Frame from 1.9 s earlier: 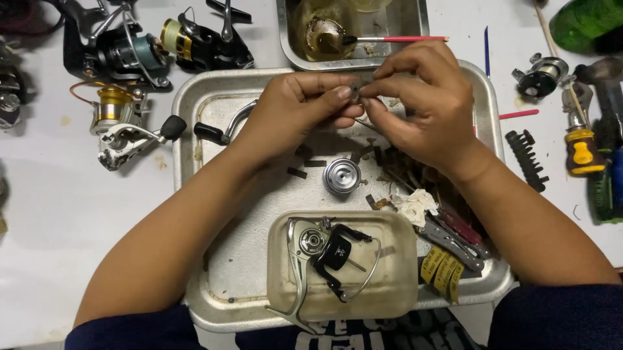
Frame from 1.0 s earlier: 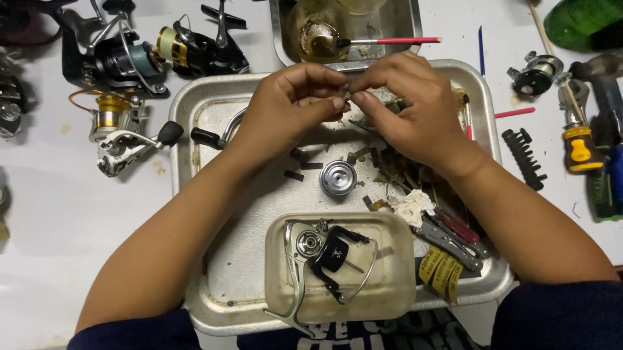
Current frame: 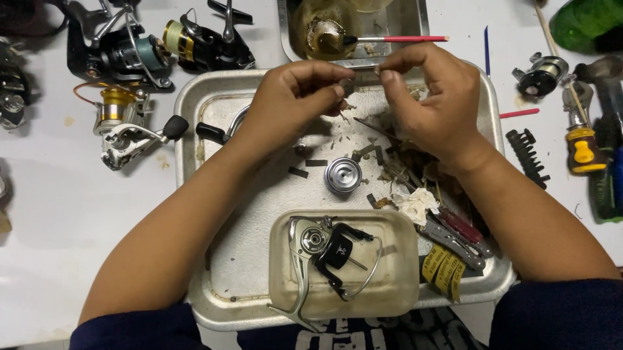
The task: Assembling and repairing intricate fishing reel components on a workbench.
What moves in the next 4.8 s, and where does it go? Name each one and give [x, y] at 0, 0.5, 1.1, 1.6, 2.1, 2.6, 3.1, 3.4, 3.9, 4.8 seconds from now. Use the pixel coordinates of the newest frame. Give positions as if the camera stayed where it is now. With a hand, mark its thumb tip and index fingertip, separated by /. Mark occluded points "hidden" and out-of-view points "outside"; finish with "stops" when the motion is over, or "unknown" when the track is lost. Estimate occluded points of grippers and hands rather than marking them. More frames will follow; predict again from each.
small dark metal washer: [347, 87] [321, 49] [351, 96] [229, 179] [238, 192] [245, 202] stops
small metal washer: [301, 149] [301, 149] [301, 149] [301, 149] [301, 149] [301, 149] [313, 135] [321, 125] [343, 74] [268, 139]
left hand: [342, 91]/[350, 77] [319, 46]/[322, 37] [346, 97]/[360, 57] [220, 180]/[235, 169] [247, 206]/[252, 193] [258, 149]/[268, 134] [299, 152]/[301, 146] [314, 132]/[317, 122] [337, 77]/[338, 72] [263, 136]/[272, 129]
right hand: [388, 70]/[387, 67] [372, 99]/[377, 93] [343, 106]/[352, 106] [385, 151]/[361, 93] [370, 140]/[350, 98] [367, 93]/[410, 115] [349, 117]/[329, 96] [348, 107]/[330, 99] [357, 79]/[350, 68] [312, 159]/[303, 155]

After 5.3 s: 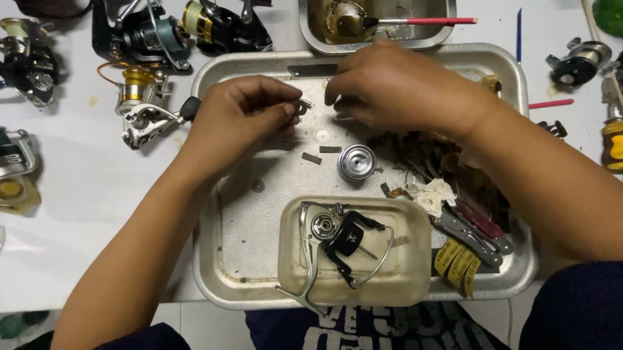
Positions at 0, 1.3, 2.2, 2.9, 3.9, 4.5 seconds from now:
small metal washer: [300, 108] [364, 65] [367, 67] [370, 69] [375, 56] [378, 71]
small dark sandpaper strip: [395, 143] [395, 143] [395, 143] hidden [384, 57] [382, 66]
left hand: [293, 110]/[298, 97] [363, 67]/[372, 50] [363, 70]/[372, 57] [366, 74]/[374, 61] [366, 62]/[375, 48] [376, 76]/[380, 63]
right hand: [338, 118]/[345, 105] [435, 101]/[434, 91] [450, 95]/[437, 82] [398, 147]/[403, 142] [377, 78]/[378, 68] [382, 76]/[383, 66]

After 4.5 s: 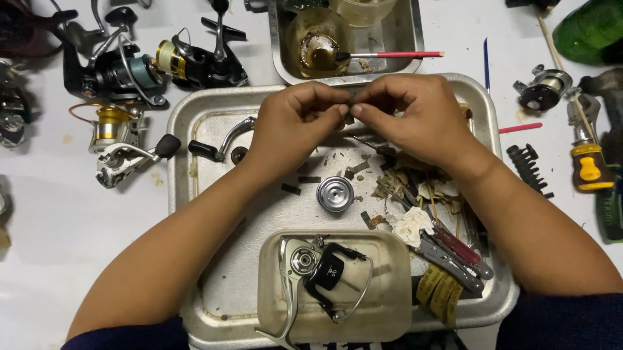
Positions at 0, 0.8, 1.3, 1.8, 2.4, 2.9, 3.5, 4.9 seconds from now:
small metal washer: [349, 107] [357, 110] [355, 111] [356, 116] [359, 114] [359, 114] stops
small dark sandpaper strip: [352, 101] [359, 103] stops
left hand: [347, 111]/[351, 98] [351, 112]/[350, 112] [348, 107]/[344, 112] [350, 115]/[336, 128] [356, 122]/[351, 125] [353, 113]/[354, 128] [351, 111]/[352, 124] [351, 110]/[352, 121]
right hand: [354, 111]/[354, 101] [364, 104]/[366, 114] [359, 108]/[360, 119] [364, 113]/[369, 127] [366, 109]/[370, 122] [363, 110]/[367, 127] [362, 108]/[366, 124] [361, 105]/[363, 121]

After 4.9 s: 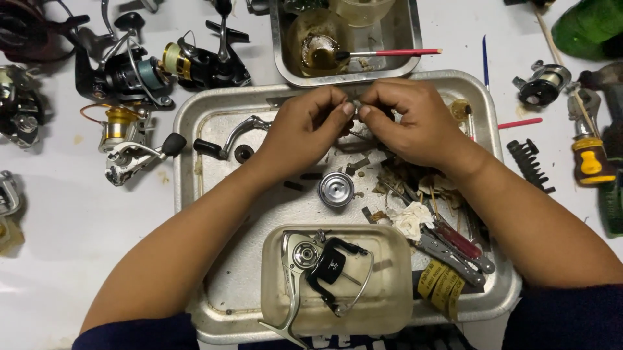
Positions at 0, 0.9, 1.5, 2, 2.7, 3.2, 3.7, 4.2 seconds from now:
left hand: [348, 107]/[349, 118] [352, 110]/[348, 117] [348, 108]/[345, 116] [354, 113]/[351, 113] [347, 107]/[351, 101] [348, 116]/[349, 115] stops

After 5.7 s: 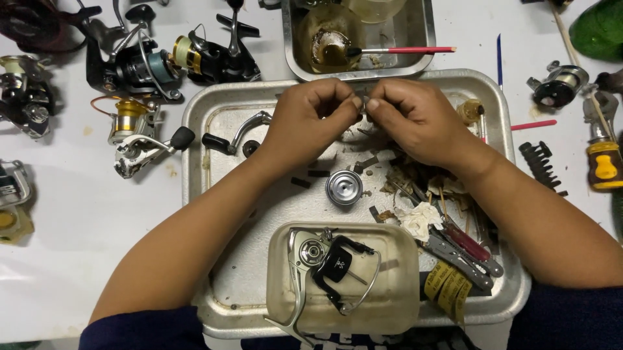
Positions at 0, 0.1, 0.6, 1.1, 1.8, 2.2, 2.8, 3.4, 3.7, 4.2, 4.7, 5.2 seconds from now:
left hand: [355, 105]/[356, 113] [352, 100]/[355, 105] [354, 102]/[356, 107] [361, 110]/[359, 119] [363, 115]/[361, 115] [361, 109]/[361, 113] [362, 112]/[362, 113] [357, 109]/[360, 117] [362, 115]/[361, 114] [360, 114]/[362, 114] [361, 114]/[361, 117] [357, 105]/[356, 112]
right hand: [369, 99]/[373, 120] [369, 98]/[372, 115] [370, 100]/[377, 118] [373, 107]/[382, 126] [372, 102]/[386, 123] [372, 100]/[386, 122] [374, 99]/[385, 124] [372, 101]/[383, 124] [375, 99]/[380, 120] [373, 99]/[380, 120] [375, 97]/[381, 120] [372, 89]/[373, 107]

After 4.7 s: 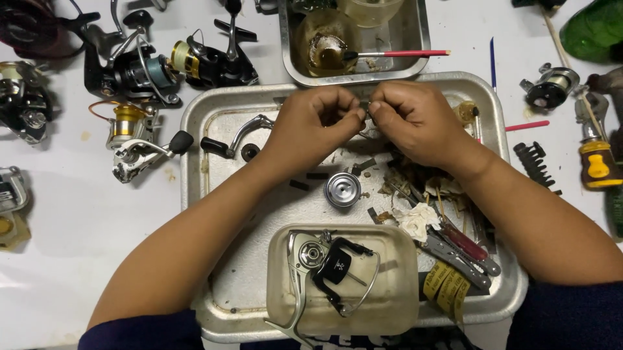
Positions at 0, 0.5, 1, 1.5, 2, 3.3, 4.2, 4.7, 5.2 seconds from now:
small metal washer: [366, 111] [363, 110] [358, 103] [361, 106] [359, 100] [359, 108] [358, 106] [361, 107] [369, 102]
small dark sandpaper strip: [367, 105] [363, 98] [361, 94] [367, 93] [372, 88] [365, 100] [364, 99] [366, 102] [375, 92]
left hand: [358, 116]/[358, 119] [354, 108]/[353, 114] [350, 101]/[353, 107] [353, 104]/[357, 108] [349, 103]/[347, 113] [353, 108]/[349, 118] [351, 105]/[354, 113] [355, 105]/[361, 112] [362, 107]/[367, 96]
right hand: [372, 100]/[378, 123] [369, 92]/[370, 110] [362, 105]/[361, 98] [365, 105]/[366, 101] [366, 102]/[377, 103] [362, 116]/[368, 103] [357, 116]/[360, 100] [357, 123]/[363, 105] [375, 104]/[383, 96]

